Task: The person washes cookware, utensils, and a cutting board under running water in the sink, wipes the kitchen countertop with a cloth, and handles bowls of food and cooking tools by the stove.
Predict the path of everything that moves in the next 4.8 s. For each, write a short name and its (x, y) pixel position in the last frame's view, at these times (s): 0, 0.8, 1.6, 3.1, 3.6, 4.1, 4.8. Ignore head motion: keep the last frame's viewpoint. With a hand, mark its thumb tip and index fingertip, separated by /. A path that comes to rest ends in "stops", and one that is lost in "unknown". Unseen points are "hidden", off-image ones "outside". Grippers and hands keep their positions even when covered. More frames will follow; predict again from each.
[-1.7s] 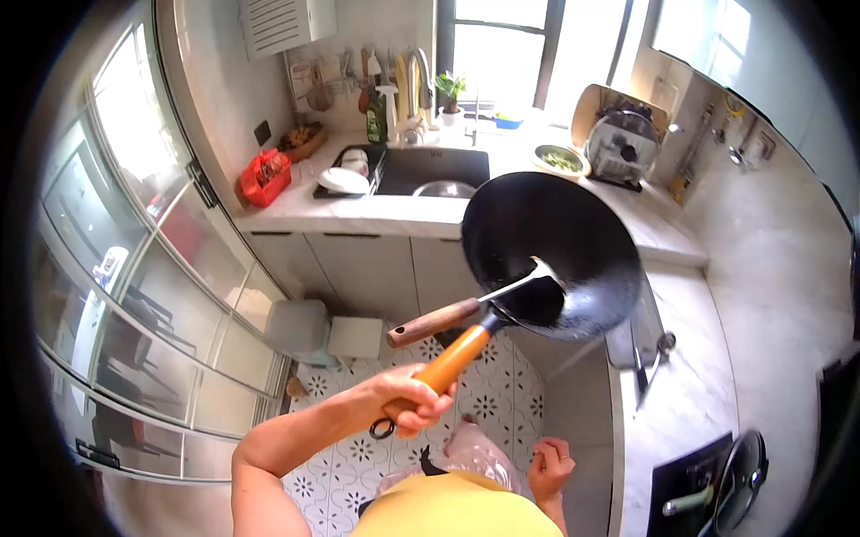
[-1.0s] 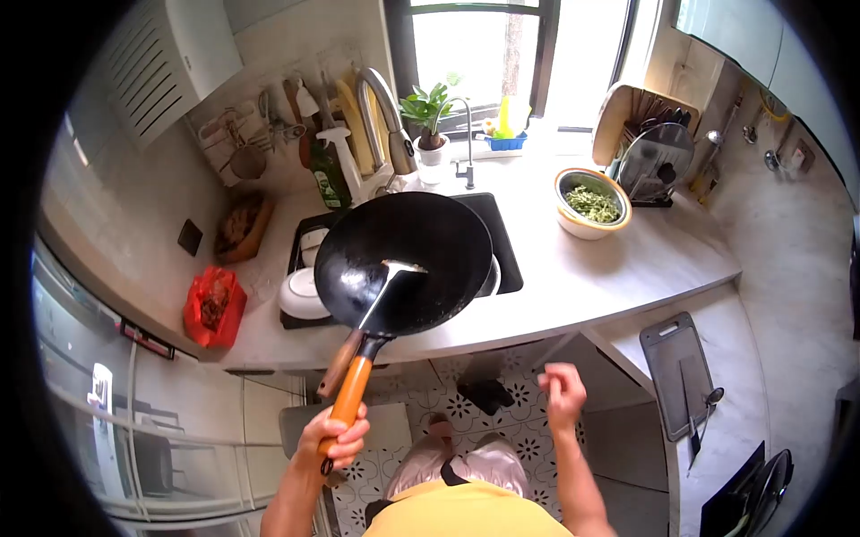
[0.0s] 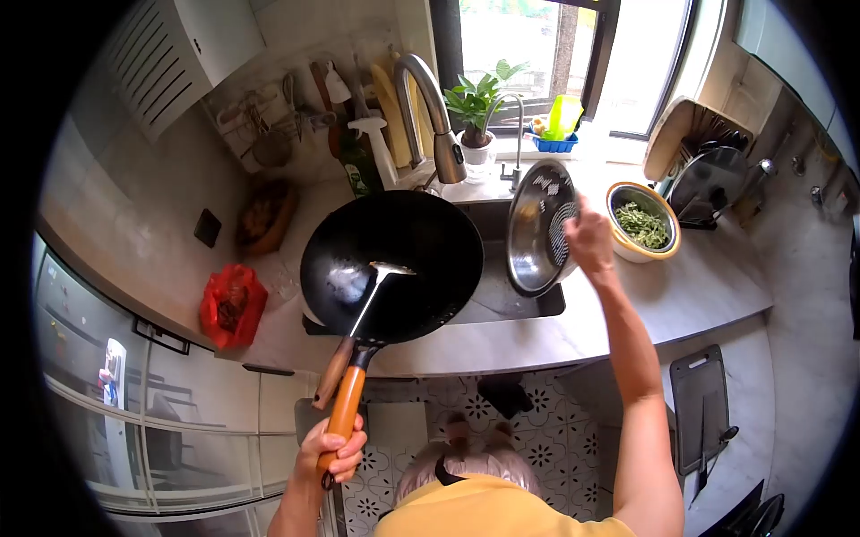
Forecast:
black wok with orange handle: (391, 267) (466, 269) (431, 261) stops
metal spatula with wooden handle: (357, 324) (445, 296) (398, 288) stops
steel colander: (542, 228) (567, 237) (517, 263) (504, 268) (493, 267) (470, 270) (445, 255)
dark blue-grey cloth: (504, 393) (504, 393) (504, 393) (562, 437) (660, 353) (589, 291) (587, 298)
left hand: (337, 439)/(357, 426) (426, 334)/(436, 336) (478, 315)/(488, 302) (462, 319)/(461, 324) (464, 319)/(467, 315) (457, 325)/(464, 314) (431, 308)/(438, 295)
right hand: (577, 221)/(578, 195) (620, 261)/(633, 243) (562, 297)/(571, 282) (571, 434)/(576, 430) (716, 334)/(692, 331) (626, 251)/(635, 238) (436, 186)/(432, 179)

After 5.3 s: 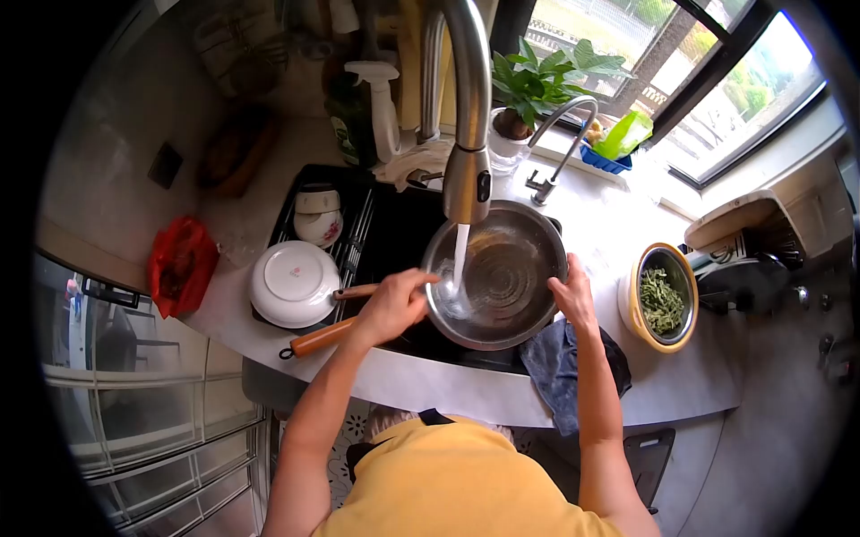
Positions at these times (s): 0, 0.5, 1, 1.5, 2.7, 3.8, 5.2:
steel colander: (494, 274) (497, 253) (463, 253) (446, 281) (446, 281) (478, 277) (391, 232)
metal faucet lever: (425, 177) (425, 177) (425, 177) (425, 177) (425, 177) (425, 177) (447, 158)
left hand: (422, 300)/(431, 290) (431, 238)/(409, 226) (419, 289)/(414, 276) (400, 304)/(402, 292) (396, 306)/(398, 290) (417, 256)/(411, 250) (336, 273)/(335, 279)
right hand: (554, 277)/(558, 260) (558, 277)/(565, 261) (422, 305)/(411, 286) (478, 317)/(477, 292) (449, 311)/(448, 280) (544, 295)/(554, 264) (448, 166)/(444, 162)

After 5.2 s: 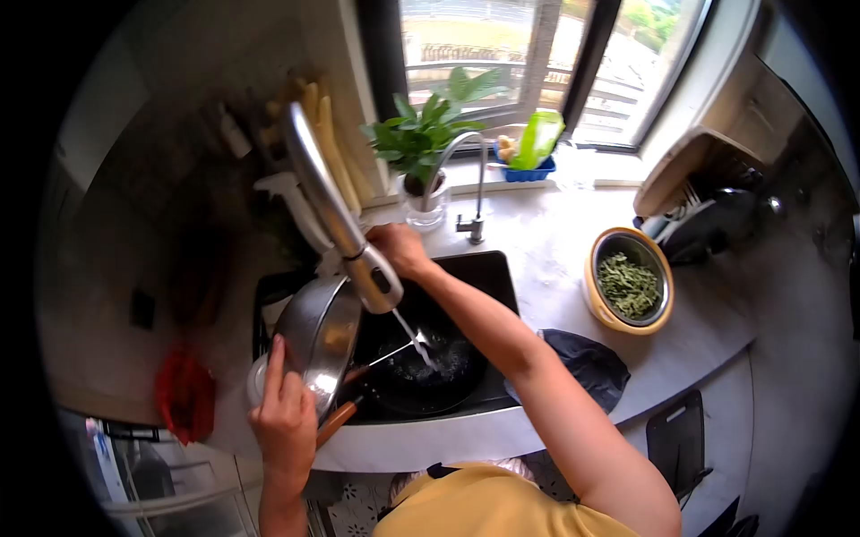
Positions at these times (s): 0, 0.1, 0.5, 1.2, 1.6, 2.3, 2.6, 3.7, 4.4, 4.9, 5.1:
metal spatula with wooden handle: (382, 360) (382, 360) (382, 360) (382, 360) (382, 360) (382, 360) (382, 360) (382, 360) (382, 360) (366, 351) (367, 349)
steel colander: (317, 346) (319, 344) (338, 360) (361, 377) (378, 359) (450, 352) (489, 312) (575, 246) stops
yellow bowl of chopped greens: (628, 281) (628, 281) (628, 281) (628, 281) (628, 281) (634, 283) (631, 281) (581, 241) stops
clear plastic bag: (575, 169) (575, 169) (575, 169) (595, 226) (750, 329) (704, 324) stops
metal faucet lever: (375, 236) (381, 235) (376, 244) (376, 244) (376, 244) (376, 244) (376, 244) (376, 244) (365, 250) stops
left hand: (299, 380)/(298, 387) (298, 392)/(297, 400) (312, 405)/(312, 409) (333, 416)/(332, 425) (347, 400)/(346, 411) (410, 396)/(400, 417) (447, 343)/(442, 345) (403, 315)/(410, 315) (349, 260)/(332, 248) (359, 371)/(350, 358) (360, 381)/(350, 369)
right hand: (378, 244)/(375, 240) (389, 255)/(390, 229) (465, 352)/(463, 325) (621, 270)/(634, 237) (749, 385)/(766, 375) (669, 316)/(661, 322) (653, 318)/(653, 316) (628, 266)/(635, 256) (475, 314)/(473, 311) (520, 237)/(520, 234) (516, 151)/(514, 149)

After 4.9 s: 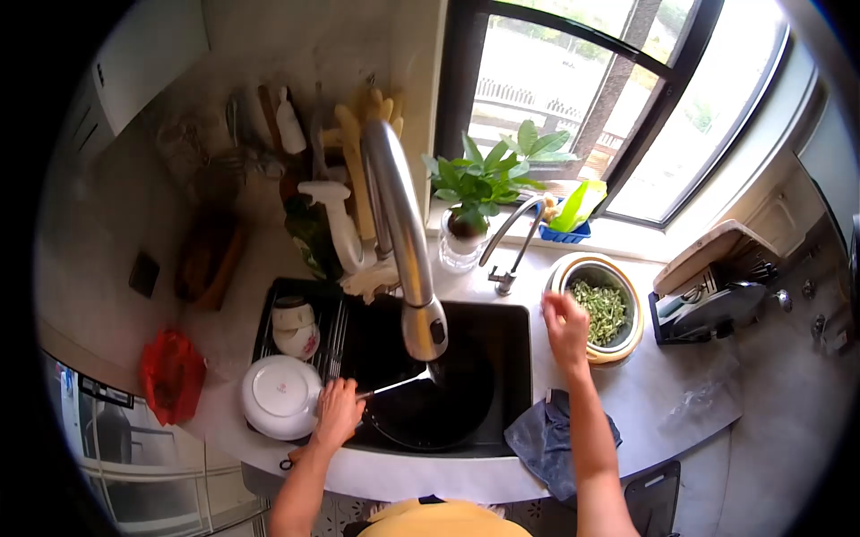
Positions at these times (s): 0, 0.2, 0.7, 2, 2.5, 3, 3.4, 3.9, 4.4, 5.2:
metal spatula with wooden handle: (380, 389) (381, 388) (376, 378) (373, 396) (380, 391) (390, 391) (400, 396) (422, 366) (424, 405) (422, 414)
tan scrubbing sponge: (548, 207) (549, 203) (555, 184) (438, 358) (405, 376) (431, 357) (434, 339) (398, 373) (432, 360) (419, 380)
left hand: (362, 403)/(355, 389) (362, 414)/(354, 399) (365, 398)/(359, 386) (439, 350)/(435, 329) (377, 394)/(374, 393) (379, 401)/(371, 406) (381, 410)/(376, 412) (396, 395)/(391, 390) (416, 409)/(423, 411) (419, 434)/(420, 438)
right hand: (548, 303)/(547, 299) (552, 213)/(551, 211) (544, 180)/(560, 189) (442, 351)/(418, 350) (402, 392)/(396, 370) (431, 368)/(428, 349) (434, 342)/(431, 328) (392, 392)/(388, 381) (440, 353)/(432, 355) (427, 387)/(417, 375)

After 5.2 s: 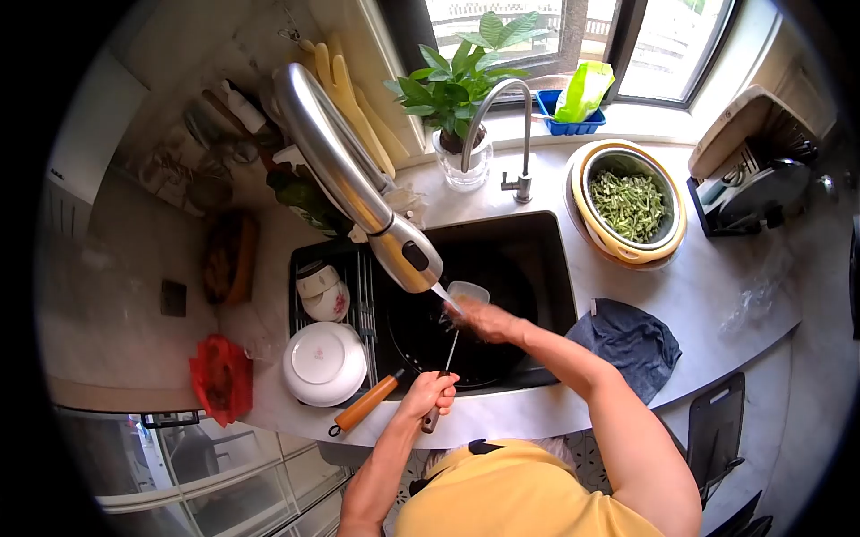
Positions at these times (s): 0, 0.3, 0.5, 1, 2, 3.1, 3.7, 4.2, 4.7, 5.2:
metal spatula with wooden handle: (450, 352) (452, 349) (454, 349) (456, 349) (452, 345) (434, 361) (433, 358) (431, 360) (433, 366) (440, 370)
tan scrubbing sponge: (457, 313) (463, 277) (461, 282) (464, 289) (472, 275) (437, 312) (459, 288) (440, 305) (471, 280) (459, 298)
left hand: (455, 373)/(457, 377) (456, 375)/(457, 378) (457, 378)/(458, 379) (461, 377)/(463, 377) (458, 377)/(458, 379) (427, 412)/(420, 402) (427, 408)/(422, 401) (420, 412)/(415, 403) stops
right hand: (463, 318)/(451, 309) (465, 297)/(449, 281) (463, 294)/(447, 282) (465, 306)/(455, 285) (475, 295)/(462, 280) (444, 325)/(433, 317) (466, 298)/(457, 286) (453, 321)/(440, 303) (478, 275)/(469, 274) (448, 299)/(454, 306)

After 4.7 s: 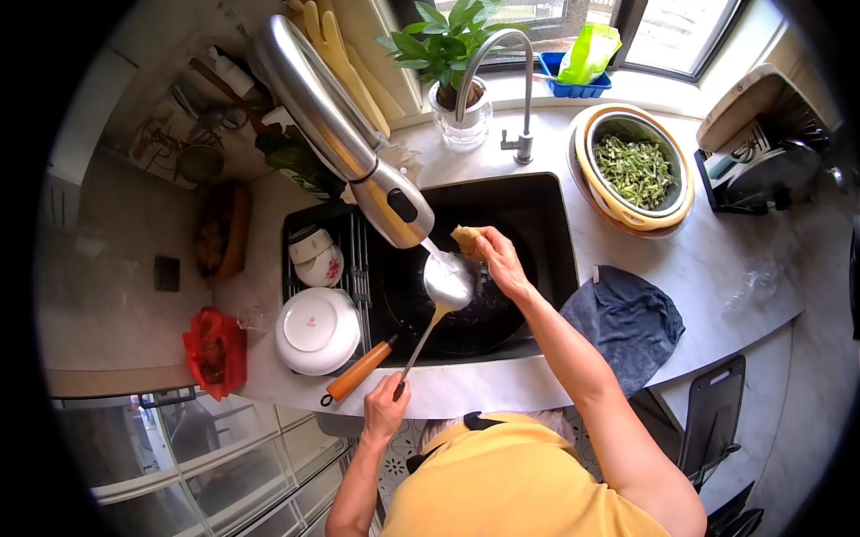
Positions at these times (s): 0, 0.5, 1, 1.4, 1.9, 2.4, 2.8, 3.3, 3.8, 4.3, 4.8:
metal spatula with wooden handle: (427, 332) (435, 336) (422, 330) (357, 339) (326, 306) (352, 306) stops
tan scrubbing sponge: (468, 242) (455, 261) (447, 258) (447, 275) (453, 280) (453, 277) (470, 298) (414, 273) (433, 310) (440, 238) (509, 306)
left hand: (405, 384)/(401, 376) (409, 385)/(406, 373) (400, 381)/(395, 368) (357, 396)/(346, 385) (322, 342)/(315, 338) (352, 357)/(340, 343) (364, 392)/(336, 370) (359, 376)/(345, 377) stops
right hand: (475, 236)/(466, 236) (444, 262)/(451, 269) (446, 255)/(441, 256) (437, 290)/(436, 275) (455, 281)/(450, 278) (452, 271)/(447, 267) (470, 303)/(467, 294) (426, 303)/(410, 272) (437, 336)/(431, 315) (416, 260)/(421, 236) (498, 317)/(497, 317)

